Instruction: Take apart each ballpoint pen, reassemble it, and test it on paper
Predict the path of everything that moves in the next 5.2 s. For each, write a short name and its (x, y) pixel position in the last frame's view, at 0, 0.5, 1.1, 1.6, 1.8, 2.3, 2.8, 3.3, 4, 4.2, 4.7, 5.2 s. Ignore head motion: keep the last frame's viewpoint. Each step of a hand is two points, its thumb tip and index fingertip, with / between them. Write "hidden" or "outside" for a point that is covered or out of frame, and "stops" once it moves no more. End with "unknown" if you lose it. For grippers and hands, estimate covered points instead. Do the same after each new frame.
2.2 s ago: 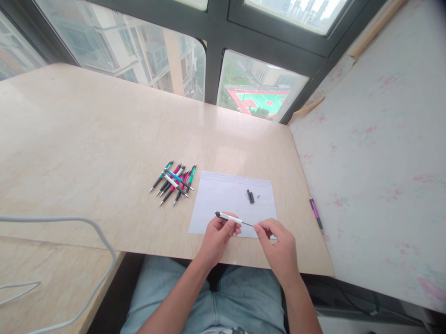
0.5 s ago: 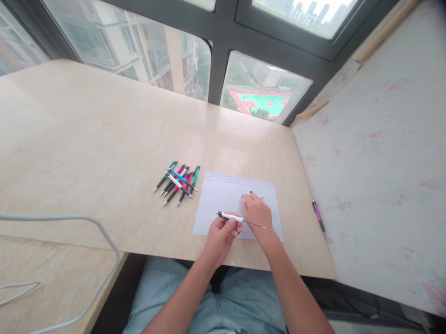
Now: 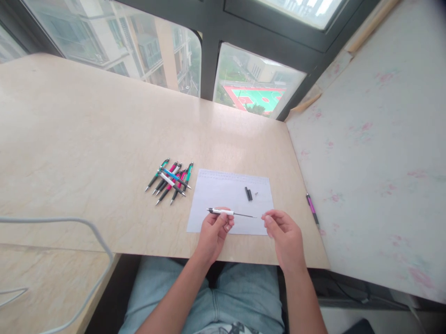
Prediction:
white ballpoint pen: (221, 212) (222, 212) (223, 213) (223, 213) (222, 211) (222, 213) (223, 213) (224, 212) (227, 214) (228, 215) (231, 217) (231, 217)
black inner pen tube: (247, 193) (247, 193) (247, 193) (247, 193) (247, 193) (247, 193) (255, 200) (274, 221) (263, 222) (257, 223) (253, 221) (251, 222)
left hand: (227, 214)/(228, 212) (228, 214)/(230, 213) (229, 215)/(231, 214) (229, 215)/(231, 212) (229, 214)/(230, 212) (229, 215)/(230, 212) (228, 214)/(230, 212) (229, 215)/(230, 212) (232, 217)/(234, 214) (234, 218)/(236, 215) stops
right hand: (266, 218)/(266, 215) (261, 221)/(259, 220) (249, 221)/(247, 219) (252, 219)/(251, 212) (253, 209)/(250, 206) (250, 200)/(249, 200) (256, 204)/(255, 204) (283, 228)/(281, 224) (271, 228)/(268, 225) (267, 228)/(263, 225) (260, 226)/(257, 223) (260, 225)/(257, 226)

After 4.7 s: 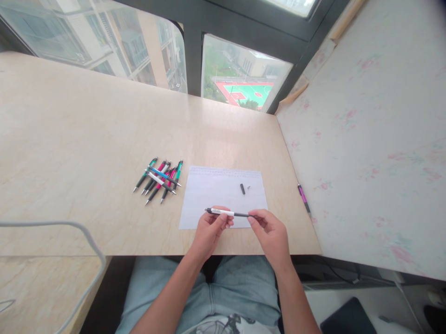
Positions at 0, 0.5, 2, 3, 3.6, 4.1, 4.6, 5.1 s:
right hand: (251, 218)/(248, 216) (250, 217)/(248, 219) (246, 218)/(245, 221) (245, 217)/(245, 226) (244, 218)/(244, 227) (244, 216)/(246, 230) (245, 219)/(245, 220) (244, 218)/(244, 221)

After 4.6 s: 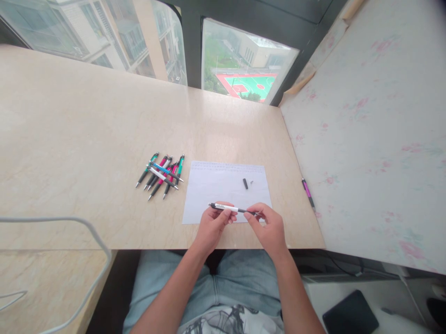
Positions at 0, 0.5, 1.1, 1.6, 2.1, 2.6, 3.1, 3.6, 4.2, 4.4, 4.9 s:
black rubber grip sleeve: (245, 184) (245, 184) (245, 184) (245, 184) (245, 184) (245, 184) (245, 184) (245, 184) (258, 202) (262, 208) (247, 207)
right hand: (248, 214)/(248, 214) (247, 213)/(247, 216) (256, 209)/(255, 211) (255, 208)/(253, 213) (255, 210)/(252, 213) (252, 210)/(250, 211) (252, 209)/(250, 207) (248, 189)/(247, 183) (264, 206)/(260, 203) (267, 211)/(264, 207) (251, 212)/(250, 209)

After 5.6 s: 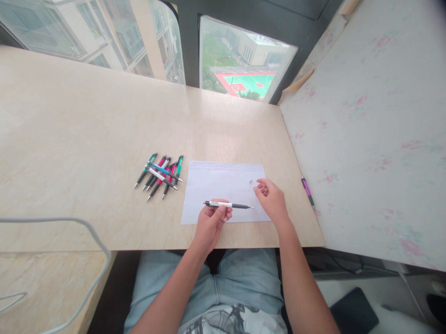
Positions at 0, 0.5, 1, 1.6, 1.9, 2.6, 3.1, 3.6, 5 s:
white ballpoint pen: (225, 205) (225, 204) (226, 204) (227, 204) (227, 205) (228, 206) (228, 205) (228, 205) (254, 198)
silver pen tip cone: (251, 182) (254, 192) (257, 207) (251, 207) (251, 207) (250, 209) (250, 208) hidden (238, 215)
left hand: (226, 206)/(228, 204) (225, 206)/(227, 203) (226, 206)/(228, 203) (227, 206)/(229, 203) (227, 206)/(229, 204) (227, 207)/(229, 204) (228, 207)/(229, 204) (227, 206)/(229, 204) (229, 209)/(240, 215)
right hand: (257, 188)/(257, 185) (256, 194)/(255, 193) (258, 211)/(257, 209) (254, 210)/(251, 209) (254, 210)/(252, 209) (254, 208)/(250, 216) (251, 211)/(250, 210) (251, 210)/(250, 216) (262, 192)/(255, 191)

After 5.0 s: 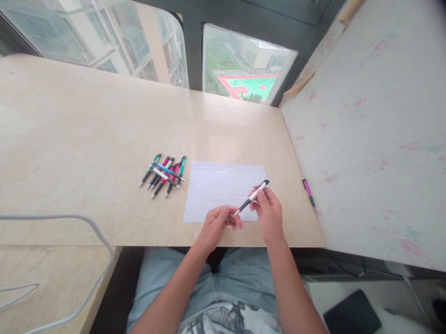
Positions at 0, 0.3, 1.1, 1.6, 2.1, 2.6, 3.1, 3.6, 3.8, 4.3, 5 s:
white ballpoint pen: (253, 197) (271, 198) (273, 199) (273, 200) (274, 200) (275, 199) (289, 184) (281, 170) stops
black rubber grip sleeve: (245, 205) (263, 205) (265, 208) (265, 209) (267, 209) (269, 207) (283, 189) hidden hidden hidden hidden
silver pen tip cone: (237, 212) (257, 213) (258, 215) (259, 216) (262, 216) (262, 215) (279, 194) (266, 166) hidden hidden hidden
left hand: (229, 208)/(239, 213) (223, 204)/(235, 210) (224, 203)/(234, 210) (225, 205)/(234, 210) (227, 205)/(236, 210) (227, 205)/(234, 209) (242, 218)/(247, 214) (252, 223)/(252, 210) stops
right hand: (261, 192)/(254, 190) (279, 193)/(286, 184) (280, 195)/(289, 184) (279, 196)/(289, 184) (280, 195)/(288, 184) (283, 194)/(290, 184) (283, 171)/(276, 171) (272, 161)/(269, 164) (271, 163)/(267, 168) (270, 164)/(269, 172) (271, 165)/(270, 172)

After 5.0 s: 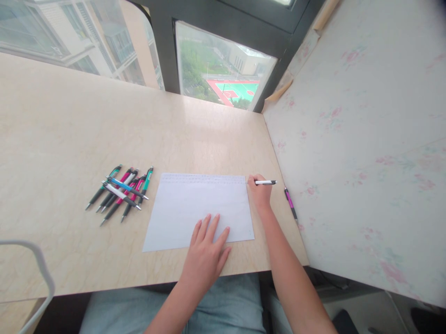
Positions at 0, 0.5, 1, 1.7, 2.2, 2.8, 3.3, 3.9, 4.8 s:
white ballpoint pen: (262, 183) (261, 183) (265, 182) (264, 195) (264, 197) (271, 205) (276, 212) (275, 212) (288, 201)
black rubber grip sleeve: hidden hidden hidden (257, 205) (257, 208) (268, 218) (278, 227) hidden hidden
right hand: (252, 177)/(251, 185) (251, 177)/(251, 186) (254, 176)/(254, 185) (263, 189)/(274, 181) (263, 190)/(270, 182) unknown

